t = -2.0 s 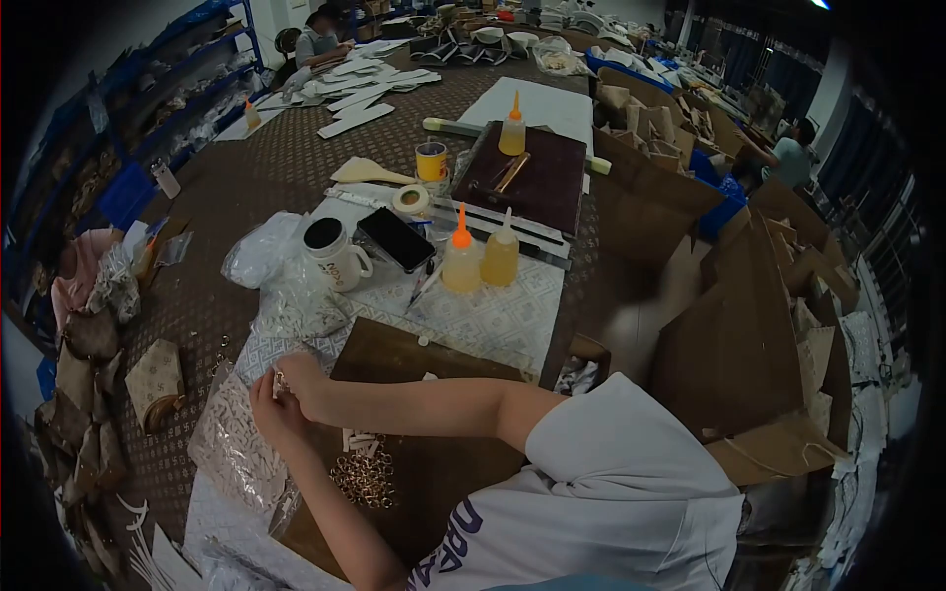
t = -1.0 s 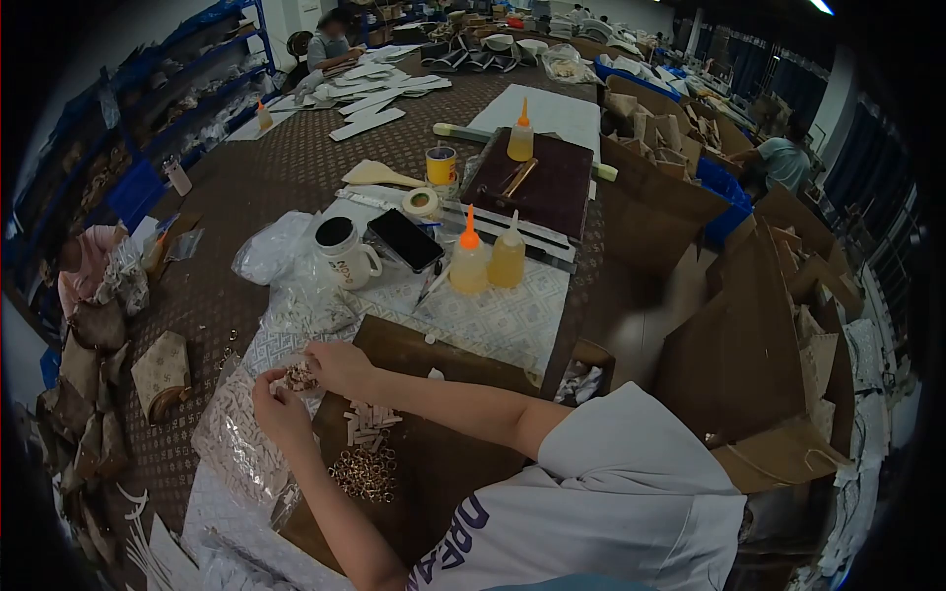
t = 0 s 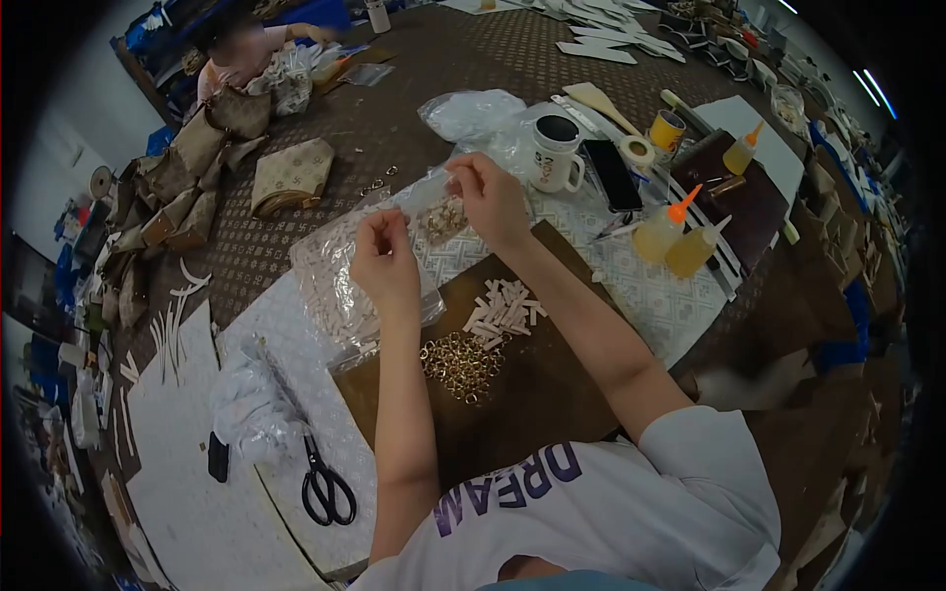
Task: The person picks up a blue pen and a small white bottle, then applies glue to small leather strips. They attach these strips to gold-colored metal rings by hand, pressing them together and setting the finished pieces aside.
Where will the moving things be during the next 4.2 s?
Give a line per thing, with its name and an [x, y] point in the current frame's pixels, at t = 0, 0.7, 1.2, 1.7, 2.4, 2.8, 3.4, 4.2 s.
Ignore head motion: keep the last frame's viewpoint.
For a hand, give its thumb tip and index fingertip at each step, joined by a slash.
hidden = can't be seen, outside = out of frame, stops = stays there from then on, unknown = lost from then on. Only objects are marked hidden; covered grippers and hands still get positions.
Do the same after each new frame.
small clear bag of assembled ring tabs: [438, 216] [471, 245] stops
small pale leather strip: hidden hidden hidden hidden [482, 293] [465, 321] [459, 338] [462, 342]
left hand: [402, 216]/[398, 216] [438, 296]/[435, 291] [491, 372]/[486, 338] [474, 398]/[452, 360] [489, 344]/[481, 335] [463, 342]/[461, 336] [445, 345]/[448, 329] [456, 351]/[453, 338]
right hand: [465, 167]/[455, 170] [521, 294]/[518, 277] [508, 369]/[495, 343] [477, 363]/[476, 360] [494, 297]/[482, 290] [479, 320]/[470, 315] [470, 331]/[463, 329] [470, 344]/[471, 341]

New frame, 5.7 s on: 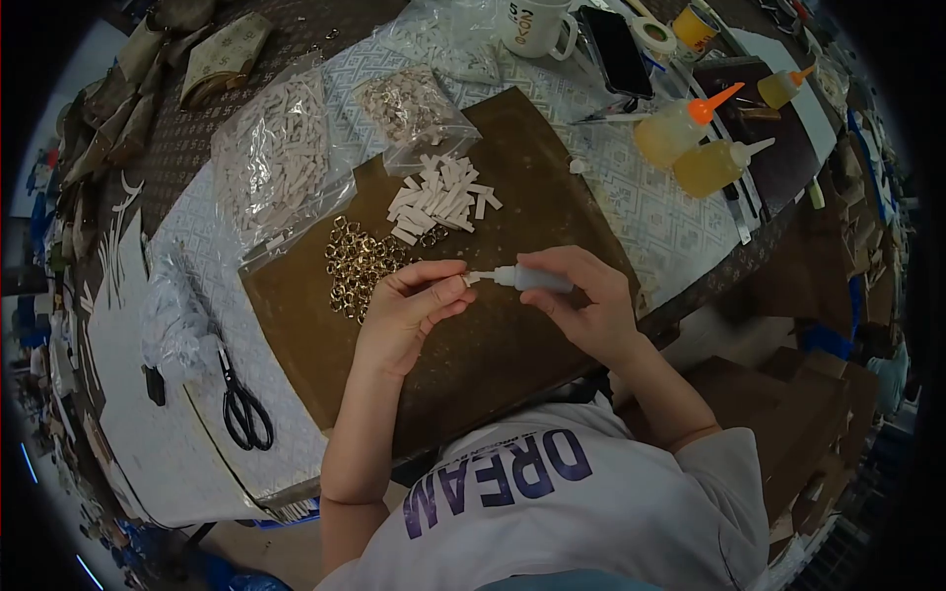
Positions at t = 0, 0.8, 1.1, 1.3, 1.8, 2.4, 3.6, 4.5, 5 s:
small white glue bottle: [532, 278] [527, 280] [524, 281] [528, 275] [531, 269] [524, 274] [564, 225] stops
left hand: [451, 281]/[457, 265] [454, 282]/[457, 266] [456, 283]/[460, 267] [450, 281]/[456, 264] [443, 276]/[450, 260] [444, 277]/[451, 261] [460, 283]/[460, 270] [461, 284]/[436, 283] [455, 282]/[425, 288]
right hand: [529, 295]/[532, 259] [527, 296]/[525, 263] [528, 300]/[524, 268] [530, 291]/[525, 259] [534, 285]/[530, 252] [524, 291]/[524, 260] [569, 235]/[566, 212] stops

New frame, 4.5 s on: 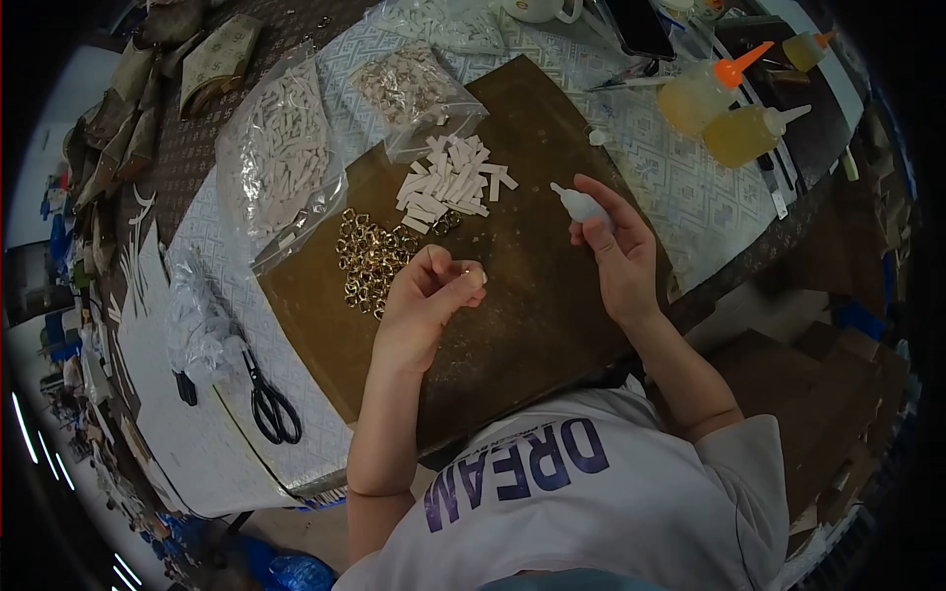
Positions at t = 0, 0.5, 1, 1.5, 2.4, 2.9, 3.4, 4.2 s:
small white glue bottle: [584, 207] [585, 206] [585, 205] [586, 205] [565, 198] [546, 190] stops
small pale leather strip: [480, 276] [475, 275] [473, 273] [472, 274] [467, 277] [465, 276] stops
gold metal ring: [469, 272] [465, 271] [463, 269] [463, 267] [453, 269] [451, 269] [449, 268] [443, 269]
left hand: [474, 277]/[447, 276] [467, 275]/[435, 284] [466, 274]/[428, 284] [466, 274]/[424, 283] [461, 278]/[418, 291] unknown
right hand: [591, 221]/[581, 187] [591, 223]/[580, 188] [594, 219]/[582, 188] [594, 219]/[582, 187] [557, 223]/[561, 184] [542, 211]/[547, 176] [539, 216]/[561, 165] unknown

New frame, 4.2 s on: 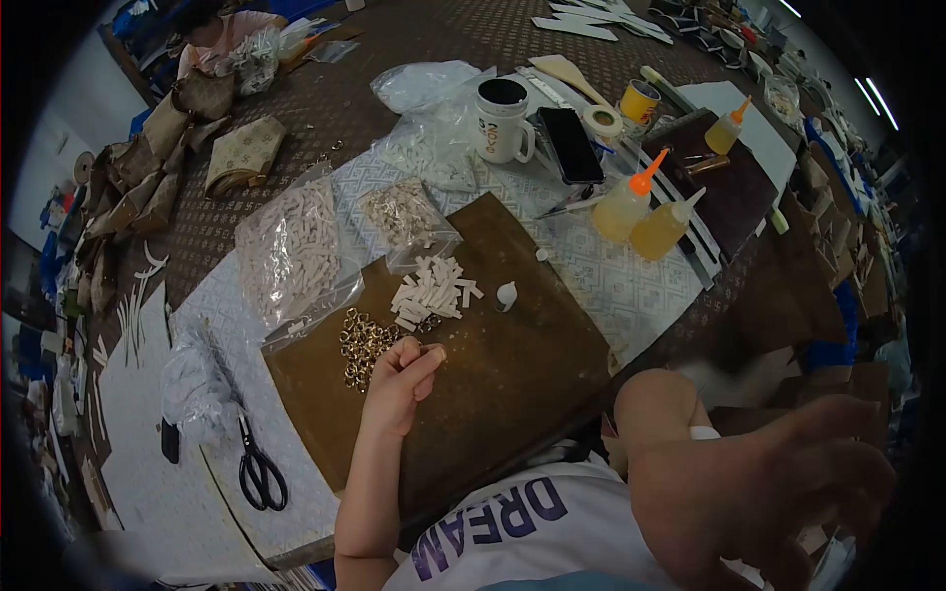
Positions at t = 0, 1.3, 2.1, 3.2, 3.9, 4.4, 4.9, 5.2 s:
small pale leather strip: [440, 353] [439, 352] [345, 346] [357, 385] hidden hidden hidden hidden
gold metal ring: [430, 349] [429, 347] [346, 341] [361, 386] hidden hidden hidden hidden
left hand: [437, 355]/[406, 368] [437, 354]/[405, 368] [341, 348]/[336, 337] [344, 382]/[344, 374] [321, 381]/[313, 371] [348, 381]/[345, 371] [361, 375]/[359, 365] [354, 375]/[352, 368]
right hand: [761, 545]/[788, 547] outside [363, 333]/[362, 315] [398, 315]/[408, 307] [407, 330]/[411, 321] [400, 327]/[407, 314] [407, 335]/[412, 316] [414, 336]/[419, 327]

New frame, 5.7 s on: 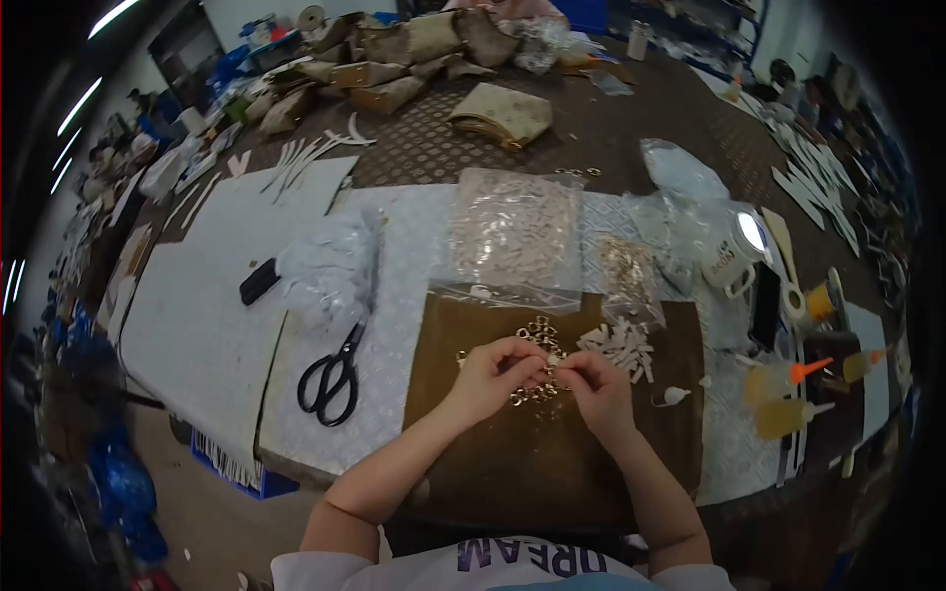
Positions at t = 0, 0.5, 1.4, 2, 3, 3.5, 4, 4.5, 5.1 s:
small white glue bottle: [674, 394] [674, 394] [674, 394] [674, 394] [674, 394] [674, 394] [652, 412] [609, 433] [606, 433]
small pale leather strip: [554, 361] [555, 368] [553, 380] [551, 373] [551, 371] [563, 390] [570, 406] [572, 411] [572, 413]
gold metal ring: [544, 362] [548, 369] [549, 380] [547, 372] [547, 369] [559, 386] [566, 403] [569, 408] [568, 410]
left hand: [536, 362]/[542, 358] [541, 367]/[553, 362] [544, 377]/[560, 370] [542, 377]/[549, 368] [541, 366]/[546, 357] [554, 385]/[559, 374] [563, 402]/[567, 391] [564, 405]/[569, 395] [564, 408]/[570, 398]
right hand: [564, 374]/[566, 366] [563, 373]/[559, 367] [564, 379]/[562, 371] [555, 382]/[559, 377] [593, 383]/[595, 371] [670, 415]/[703, 393] [640, 426]/[655, 399] [603, 447]/[616, 419] [603, 447]/[611, 419]

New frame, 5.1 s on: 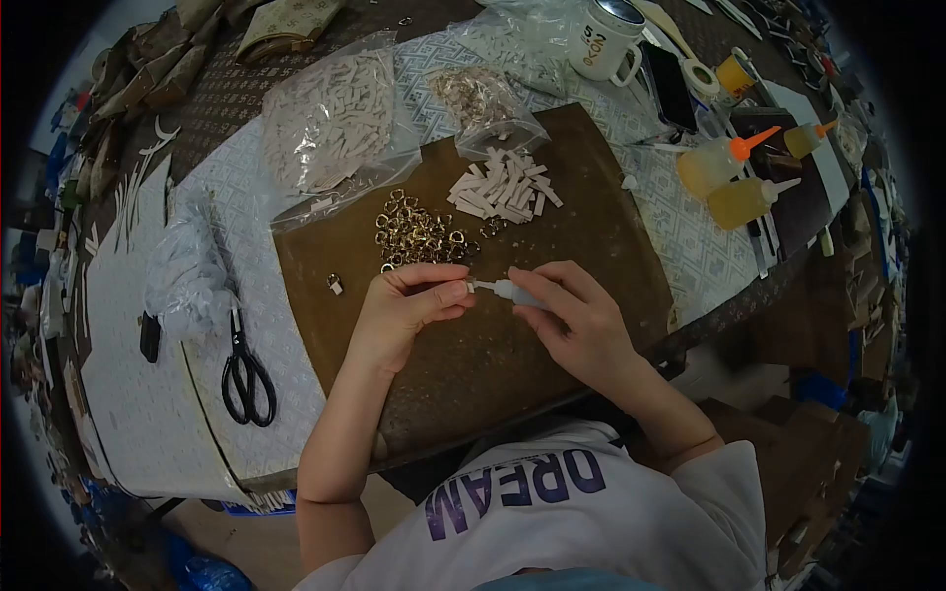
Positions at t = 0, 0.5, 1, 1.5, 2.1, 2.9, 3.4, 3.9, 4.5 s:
small white glue bottle: [520, 294] [532, 286] [587, 225] [613, 205] [605, 205] stops
small pale leather strip: [470, 287] [470, 280] [466, 275] [467, 282] [464, 277] [435, 272] [410, 264] [387, 250] [395, 248]
gold metal ring: [464, 285] [462, 280] [460, 274] [461, 279] [457, 273] [425, 271] [400, 265] [378, 248] [387, 244]
left hand: [455, 286]/[461, 270] [452, 280]/[460, 266] [449, 277]/[453, 263] [455, 283]/[457, 268] [454, 277]/[451, 260] [432, 271]/[404, 277] [410, 263]/[376, 278] [383, 250]/[343, 279] [390, 249]/[348, 277]
right hand: [528, 312]/[517, 276] [538, 304]/[534, 267] [593, 242]/[587, 212] [600, 218]/[612, 188] [594, 219]/[607, 189] [590, 215]/[597, 186] [618, 236]/[650, 205] [453, 173]/[447, 159] [430, 213]/[424, 200]

